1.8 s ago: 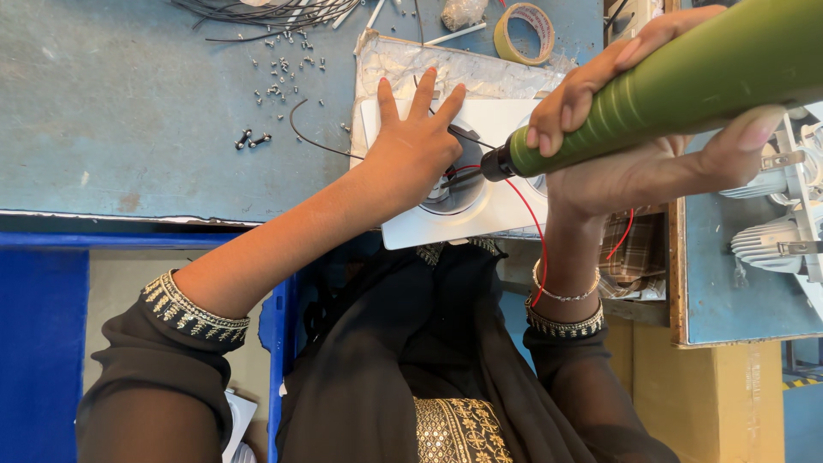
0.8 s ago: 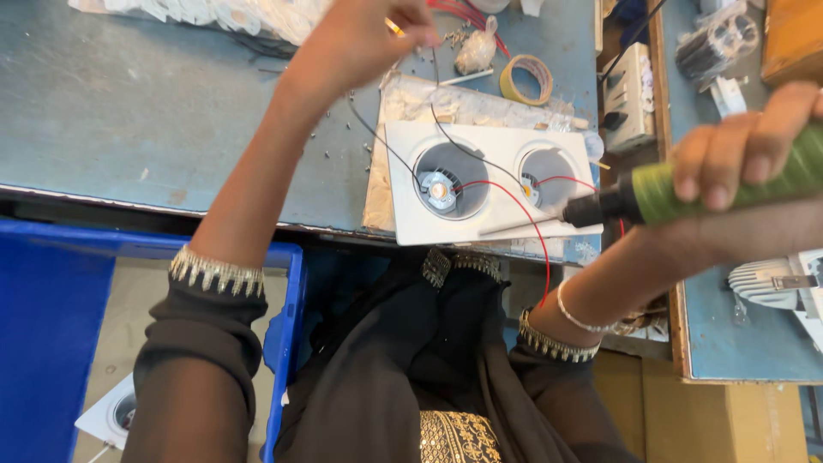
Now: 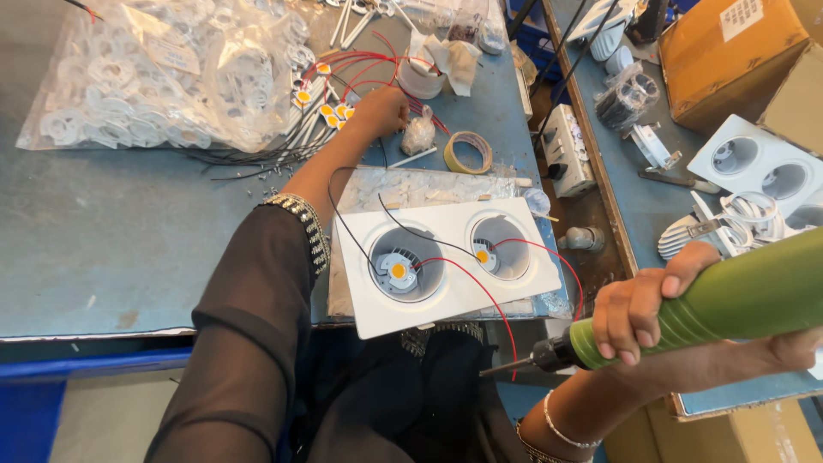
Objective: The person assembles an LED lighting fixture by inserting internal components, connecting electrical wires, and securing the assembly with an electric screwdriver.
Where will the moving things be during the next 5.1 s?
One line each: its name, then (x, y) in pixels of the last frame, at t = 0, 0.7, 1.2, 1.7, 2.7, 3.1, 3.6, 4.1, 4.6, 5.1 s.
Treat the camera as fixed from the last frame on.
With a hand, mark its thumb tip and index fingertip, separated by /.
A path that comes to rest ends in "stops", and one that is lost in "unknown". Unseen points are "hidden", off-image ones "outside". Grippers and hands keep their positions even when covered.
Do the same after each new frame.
green electric screwdriver: (701, 309) (651, 302) (639, 295) (621, 308) (588, 322) (589, 328) (564, 314) (566, 296) (568, 226) (562, 217)
small metal screw: hidden hidden hidden hidden (375, 358) (381, 363) (382, 358) (390, 318) (399, 255) hidden
right hand: outside/(678, 295) (772, 311)/(656, 278) (755, 289)/(640, 270) (737, 311)/(644, 277) (720, 345)/(617, 282) (703, 337)/(637, 291) (657, 304)/(634, 289) (659, 275)/(640, 299) (685, 278)/(584, 196) (655, 264)/(552, 193)

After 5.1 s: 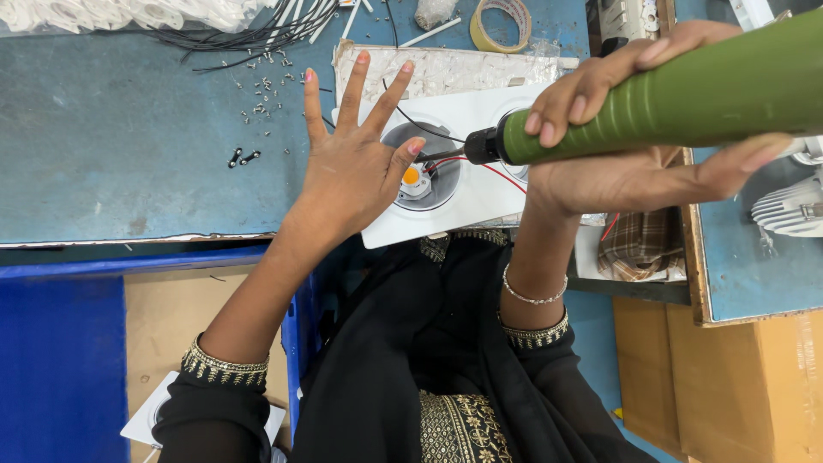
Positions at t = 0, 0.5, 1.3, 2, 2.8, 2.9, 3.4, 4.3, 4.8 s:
green electric screwdriver: (649, 108) (640, 102) (651, 108) (653, 102) (620, 66) (606, 65) (583, 57) (438, 52) (614, 64)
left hand: (424, 146)/(384, 175) (421, 147)/(383, 174) (388, 157)/(389, 155) (384, 141)/(387, 141) (392, 141)/(397, 138) (393, 141)/(398, 139) (397, 148)/(404, 127) (392, 173)/(379, 118) (388, 176)/(372, 119)
right hand: (783, 181)/(639, 70) (765, 162)/(617, 74) (781, 181)/(632, 75) (780, 172)/(624, 76) (701, 118)/(568, 49) (688, 116)/(561, 49) (637, 100)/(527, 41) outside/(429, 3) (729, 97)/(574, 46)

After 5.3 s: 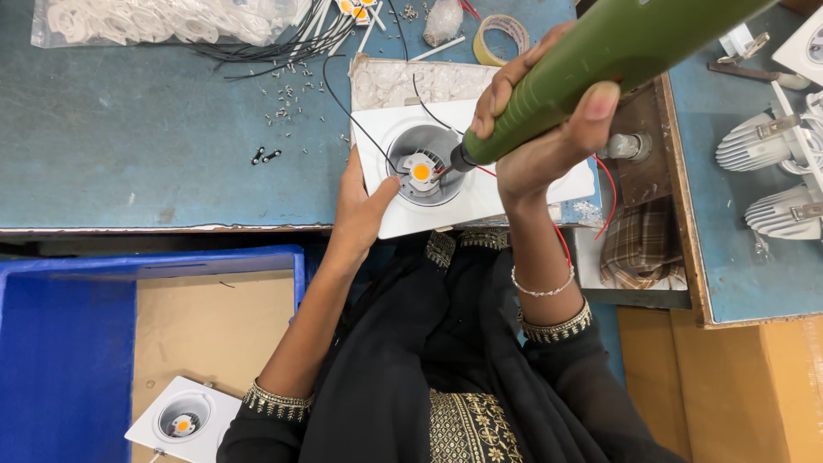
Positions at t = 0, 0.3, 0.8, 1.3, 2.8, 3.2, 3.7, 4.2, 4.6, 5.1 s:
green electric screwdriver: (572, 71) (570, 71) (606, 39) (806, 157) hidden outside stops
white twin LED light fixture: (475, 165) (478, 166) (494, 151) (491, 145) (491, 159) (495, 162) (512, 195) (525, 150) (398, 215) (269, 185)
tape roll with blue printed core: hidden hidden hidden hidden hidden hidden hidden hidden (419, 173) (437, 162)
left hand: (398, 182)/(385, 134) (398, 185)/(385, 138) (384, 163)/(375, 120) (381, 153)/(375, 113) (378, 159)/(372, 126) (383, 156)/(376, 120) (371, 171)/(367, 132) (405, 254)/(411, 174) (240, 208)/(248, 141) (113, 183)/(155, 174)
right hand: (594, 92)/(534, 67) (478, 75)/(495, 76) (537, 21)/(541, 43) outside/(736, 83) (552, 164)/(547, 157) (565, 172)/(567, 157) (571, 203)/(570, 188) (507, 209)/(511, 187) (443, 240)/(415, 221) (414, 193)/(438, 181)

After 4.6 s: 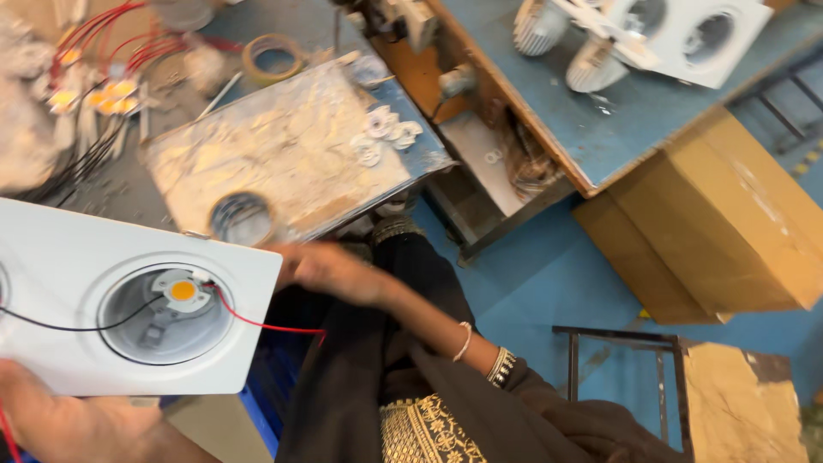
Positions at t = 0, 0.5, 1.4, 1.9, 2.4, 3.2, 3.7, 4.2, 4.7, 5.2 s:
white twin LED light fixture: (77, 298) outside (257, 196) (257, 272) (253, 220) (258, 197) (249, 199) (253, 191) stops
tape roll with blue printed core: (242, 220) (278, 197) hidden hidden hidden hidden hidden hidden hidden hidden
left hand: outside/(11, 288) outside (241, 130)/(246, 152) (235, 194)/(240, 189) (235, 153)/(234, 146) (244, 139)/(237, 136) (251, 123)/(246, 113) (265, 125)/(258, 111) (264, 125)/(263, 125) (264, 125)/(262, 128)
right hand: (296, 267)/(275, 261) (280, 234)/(302, 210) (371, 173)/(376, 150) (376, 221)/(370, 206) (353, 164)/(352, 147) (358, 159)/(352, 153) (392, 94)/(374, 68) (305, 135)/(318, 144) (315, 153)/(307, 153) (291, 153)/(298, 148)

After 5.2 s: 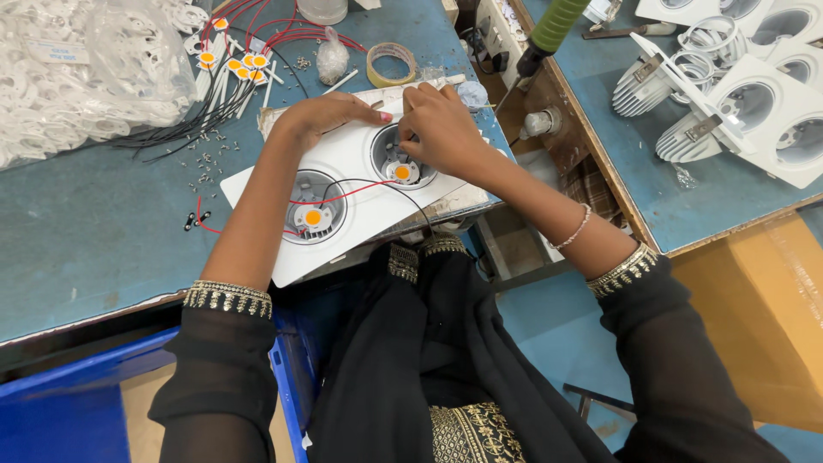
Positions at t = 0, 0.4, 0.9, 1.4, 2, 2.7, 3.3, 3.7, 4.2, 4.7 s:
right hand: (403, 149)/(411, 146) (406, 156)/(410, 153) (401, 155)/(406, 149) (402, 155)/(410, 151) (402, 150)/(409, 154) (399, 154)/(407, 157) (391, 156)/(384, 118) (398, 151)/(402, 148) (393, 160)/(402, 156) (388, 162)/(394, 155)

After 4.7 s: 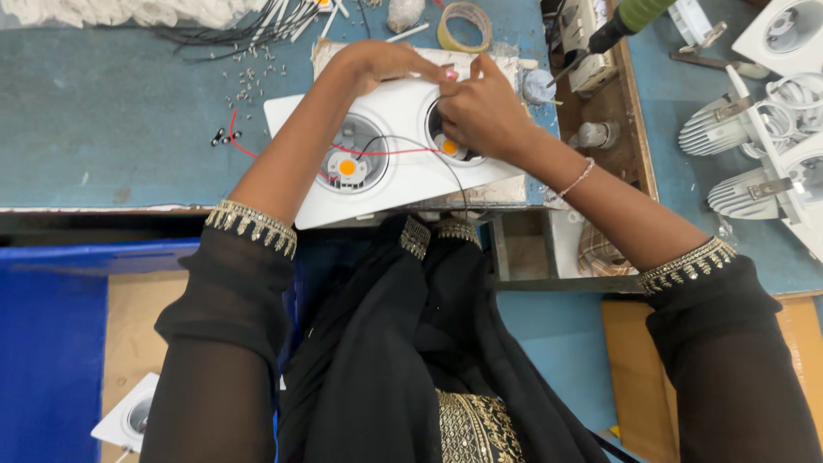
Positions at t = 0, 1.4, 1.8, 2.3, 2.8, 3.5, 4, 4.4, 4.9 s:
white twin LED light fixture: (404, 141) (408, 142) (410, 140) (406, 133) (396, 120) (388, 130) (389, 132) (395, 133) (396, 136)
left hand: (448, 80)/(442, 83) (319, 148)/(316, 134) (324, 144)/(322, 119) (312, 111)/(276, 74) (451, 111)/(444, 63) (451, 120)/(451, 82) (458, 120)/(456, 80) stops
right hand: (449, 125)/(458, 120) (537, 141)/(552, 130) (503, 127)/(494, 136) (492, 144)/(488, 145) (518, 94)/(490, 94) (478, 98)/(466, 89) (479, 97)/(463, 94) (488, 104)/(466, 101) (489, 97)/(459, 86)

